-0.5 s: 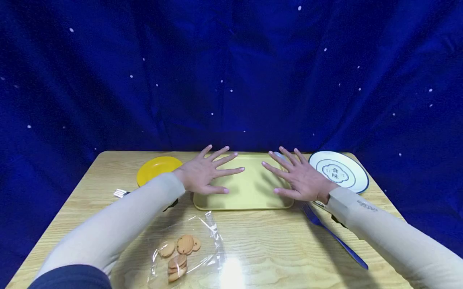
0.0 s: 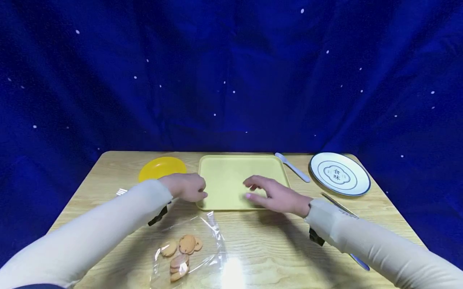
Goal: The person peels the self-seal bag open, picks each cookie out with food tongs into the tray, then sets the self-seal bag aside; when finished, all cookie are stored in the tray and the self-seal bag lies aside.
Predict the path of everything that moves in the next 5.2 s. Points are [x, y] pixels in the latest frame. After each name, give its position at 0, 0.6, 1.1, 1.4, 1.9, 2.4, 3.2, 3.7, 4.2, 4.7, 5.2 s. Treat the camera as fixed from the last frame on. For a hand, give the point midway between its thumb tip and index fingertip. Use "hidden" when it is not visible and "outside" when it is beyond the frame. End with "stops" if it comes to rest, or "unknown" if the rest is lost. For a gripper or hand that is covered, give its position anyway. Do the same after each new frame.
clear self-seal bag: [189, 253] [190, 251] [231, 251] [240, 251] [239, 253] [241, 252] [240, 251] [242, 251] stops
round chocolate chip cookie: [187, 244] [187, 244] [230, 241] [239, 241] stops
pretzel-shaped cookie: [198, 244] [198, 244] [240, 244] [247, 245] stops
round swirl cookie: [169, 248] [169, 248] [213, 239] [222, 239] stops
plain round cookie: [179, 261] [179, 261] [221, 255] [229, 255] stops

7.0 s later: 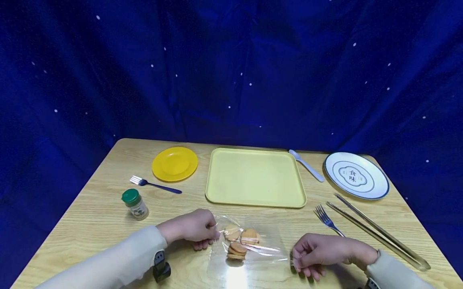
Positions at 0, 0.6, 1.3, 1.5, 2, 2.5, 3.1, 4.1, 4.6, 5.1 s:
metal food tongs: [381, 232] [381, 232] [381, 232] [381, 232] [381, 232] [381, 232] [381, 232] [381, 232] [376, 228] [375, 219]
left hand: [216, 236] [218, 238] [233, 227] [231, 231] [231, 234] [227, 221] [231, 218] stops
right hand: [295, 262] [284, 238] [277, 227] [278, 227] [277, 226] [277, 221] [278, 218] [335, 209] [367, 226] [363, 220]

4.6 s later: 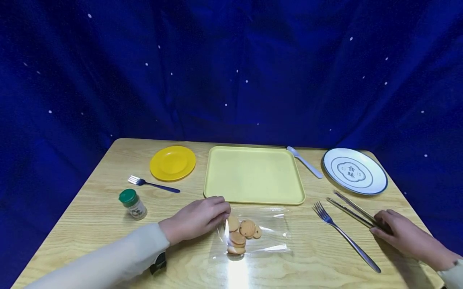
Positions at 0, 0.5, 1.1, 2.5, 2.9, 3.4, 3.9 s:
metal food tongs: [373, 224] [371, 216] [308, 222] [338, 210] [289, 170] [251, 162] [271, 161]
round chocolate chip cookie: [247, 229] [247, 229] [247, 229] [299, 204] [260, 164] [228, 158] [226, 160]
right hand: [366, 222] [362, 217] [305, 222] [345, 209] [295, 173] [259, 167] [279, 164]

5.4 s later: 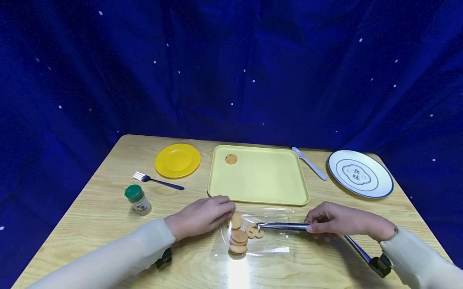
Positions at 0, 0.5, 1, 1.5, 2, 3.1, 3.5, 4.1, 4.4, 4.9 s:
metal food tongs: [304, 227] [308, 226] [361, 213] [307, 168] [284, 163] [341, 196] [347, 231] [287, 225] stops
pretzel-shaped cookie: [255, 231] [258, 230] [303, 203] [273, 161] [256, 157] stops
right hand: [308, 229] [315, 227] [360, 214] [312, 175] [294, 169] [343, 199] [349, 231] [290, 227] stops

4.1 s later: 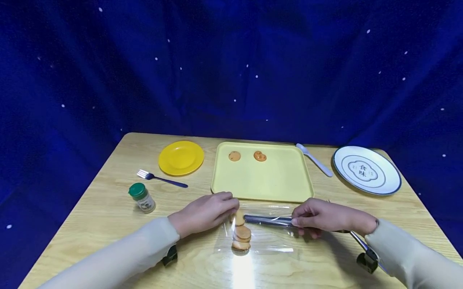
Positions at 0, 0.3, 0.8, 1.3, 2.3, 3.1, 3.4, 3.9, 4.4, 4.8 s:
metal food tongs: [292, 222] [289, 223] [291, 224] [340, 228] [318, 162] [318, 171] [336, 177] [329, 218] [289, 220] [282, 219]
round swirl cookie: [239, 218] [239, 217] [239, 216] [277, 217] [286, 154] [281, 160] stops
right hand: [295, 225] [291, 225] [294, 224] [344, 229] [327, 168] [322, 174] [337, 182] [331, 217] [291, 216] [285, 217]

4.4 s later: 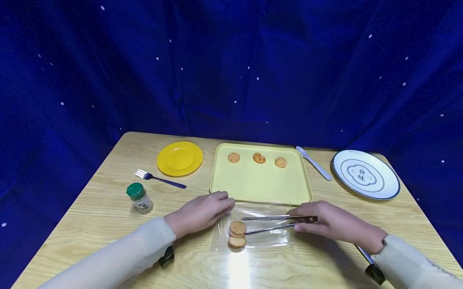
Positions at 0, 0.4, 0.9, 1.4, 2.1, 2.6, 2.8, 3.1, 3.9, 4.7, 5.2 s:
metal food tongs: [287, 222] [280, 222] [283, 219] [282, 224] [285, 227] [290, 229] [288, 229] [288, 224] [318, 225] [301, 176] [268, 175]
plain round cookie: [238, 227] [238, 226] [239, 223] [237, 221] [238, 228] [238, 229] [238, 229] [237, 222] [264, 222] [261, 167] [233, 173]
right hand: [289, 219] [283, 219] [284, 218] [284, 222] [286, 226] [294, 229] [293, 229] [292, 226] [323, 227] [305, 180] [272, 177]

